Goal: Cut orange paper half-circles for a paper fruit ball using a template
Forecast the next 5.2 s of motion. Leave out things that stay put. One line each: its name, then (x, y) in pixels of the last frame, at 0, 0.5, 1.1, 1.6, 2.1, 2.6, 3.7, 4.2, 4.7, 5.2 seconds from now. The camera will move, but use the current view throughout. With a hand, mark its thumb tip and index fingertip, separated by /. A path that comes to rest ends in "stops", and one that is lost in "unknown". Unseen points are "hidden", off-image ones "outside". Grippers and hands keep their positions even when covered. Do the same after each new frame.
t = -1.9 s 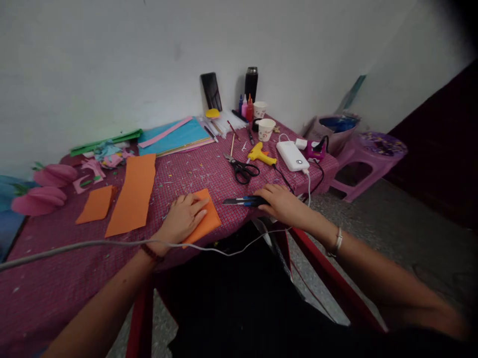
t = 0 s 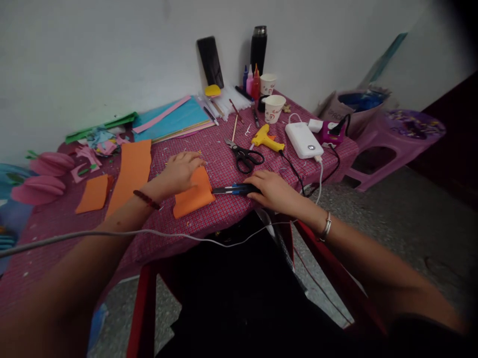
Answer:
blue and black utility knife: (242, 189) (235, 191) (240, 203) (236, 207) (237, 209) (235, 206) (222, 213) (214, 216) (204, 226) (250, 183)
left hand: (195, 182)/(203, 165) (203, 189)/(204, 180) (212, 196)/(207, 173) (208, 193)/(207, 174) (201, 187)/(207, 174) (202, 189)/(205, 171) (201, 189)/(205, 170) (201, 189)/(205, 171) (201, 188)/(205, 170) (192, 192)/(194, 181)
right hand: (248, 194)/(242, 186) (238, 195)/(230, 189) (246, 209)/(238, 201) (240, 212)/(233, 202) (241, 212)/(234, 202) (242, 212)/(234, 201) (227, 220)/(220, 210) (221, 222)/(214, 214) (212, 231)/(203, 222) (255, 189)/(253, 179)

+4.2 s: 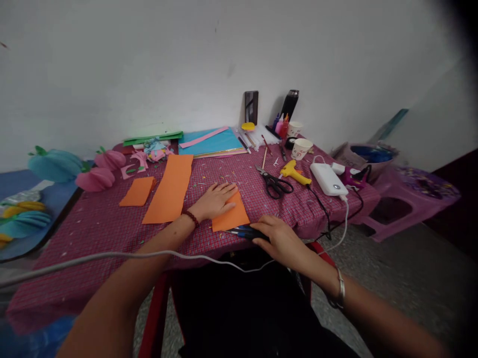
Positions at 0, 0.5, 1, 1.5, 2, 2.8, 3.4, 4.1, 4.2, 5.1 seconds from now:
blue and black utility knife: (248, 232) (240, 239) (280, 208) (290, 213) stops
folded orange paper: (229, 212) (229, 211) (231, 210) (230, 207) (230, 208) (240, 226) (231, 217) (228, 216) (228, 216) (229, 212)
left hand: (235, 205)/(239, 189) (236, 204)/(239, 189) (232, 205)/(232, 196) (230, 225)/(231, 212) (230, 238)/(232, 216) (225, 246)/(234, 243) (220, 217)/(218, 222) (214, 219)/(213, 213) (214, 218)/(212, 214) (217, 211)/(214, 207)
right hand: (255, 239)/(248, 230) (247, 246)/(239, 236) (285, 214)/(284, 205) (269, 218)/(259, 207) (252, 221)/(242, 216) (254, 232)/(241, 223) (249, 215)/(250, 193) (243, 215)/(238, 214) (242, 216)/(238, 214) (244, 210)/(240, 211)

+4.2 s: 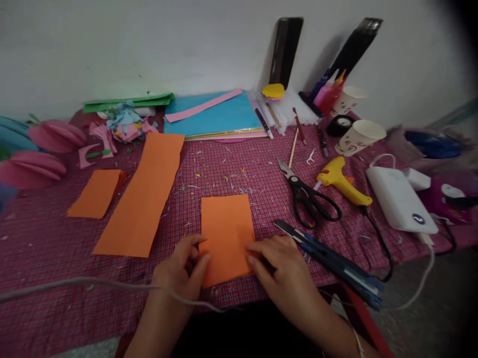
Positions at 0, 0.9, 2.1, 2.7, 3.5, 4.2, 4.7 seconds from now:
blue and black utility knife: (332, 262) (332, 262) (332, 262) (332, 262) (332, 262) (319, 251) (312, 240)
left hand: (205, 254)/(204, 242) (210, 242)/(208, 230) (211, 236)/(209, 232) (218, 247)/(234, 239) (224, 270)/(230, 234) (214, 243)/(224, 222) (230, 254)/(225, 241)
right hand: (251, 258)/(244, 254) (254, 251)/(247, 253) (253, 255)/(250, 266) (255, 255)/(254, 267) (226, 317)/(221, 277) (341, 303)/(330, 270) (341, 276)/(331, 256)

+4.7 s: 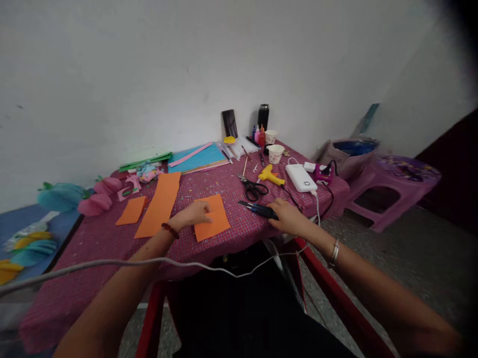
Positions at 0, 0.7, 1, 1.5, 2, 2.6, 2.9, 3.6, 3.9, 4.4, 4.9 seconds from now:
blue and black utility knife: (263, 211) (258, 222) (261, 218) (261, 217) (260, 219) (260, 219) (257, 219) (259, 223) (258, 225) (254, 228) (256, 230)
folded orange paper: (211, 221) (217, 218) (217, 219) (217, 221) (217, 221) (218, 222) stops
left hand: (212, 220)/(209, 215) (215, 209)/(215, 211) (217, 208)/(211, 217) (221, 212)/(222, 213) (222, 212)/(222, 213) (222, 212)/(222, 213) (226, 216)/(228, 209) stops
right hand: (272, 218)/(267, 211) (260, 232)/(257, 218) (271, 225)/(266, 214) (273, 223)/(265, 212) (272, 224)/(263, 214) (272, 224)/(263, 214) (267, 223)/(258, 213) (265, 226)/(255, 217) (262, 230)/(253, 220) (260, 234)/(251, 223) (259, 234)/(251, 224)

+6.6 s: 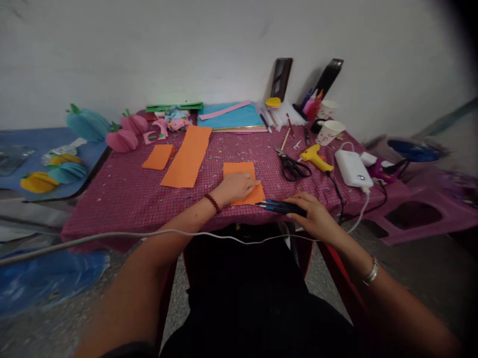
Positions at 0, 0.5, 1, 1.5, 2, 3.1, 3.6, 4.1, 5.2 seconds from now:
blue and black utility knife: (282, 207) (290, 211) (296, 213) (296, 209) (295, 208) (273, 209) (274, 206) (264, 206) (289, 185)
folded orange paper: (247, 193) (254, 193) (256, 193) (256, 193) (257, 193) (249, 192) (248, 193) (248, 192) (281, 193)
left hand: (253, 187)/(259, 183) (253, 186)/(257, 182) (253, 186)/(258, 182) (253, 186)/(258, 182) (253, 186)/(257, 182) (250, 179)/(253, 172) (249, 179)/(250, 177) (245, 176)/(246, 174) (246, 188)/(248, 166)
right hand: (287, 213)/(281, 203) (299, 217)/(291, 206) (304, 220)/(297, 209) (302, 217)/(297, 207) (301, 216)/(296, 204) (280, 215)/(276, 207) (279, 212)/(277, 203) (266, 211)/(263, 201) (294, 194)/(295, 185)

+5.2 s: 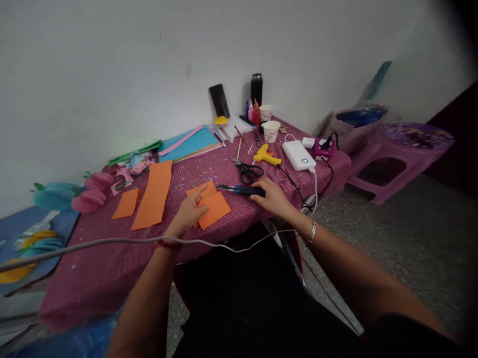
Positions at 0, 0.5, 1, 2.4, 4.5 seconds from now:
folded orange paper: (214, 209) (214, 209) (203, 207) (186, 200) (200, 190)
stack of orange paper rectangles: (200, 192) (166, 214) (126, 239) (126, 239) hidden
right hand: (253, 196)/(251, 188) (252, 194)/(252, 187) (256, 194)/(255, 186) (217, 212)/(215, 193) (210, 207)/(212, 211)

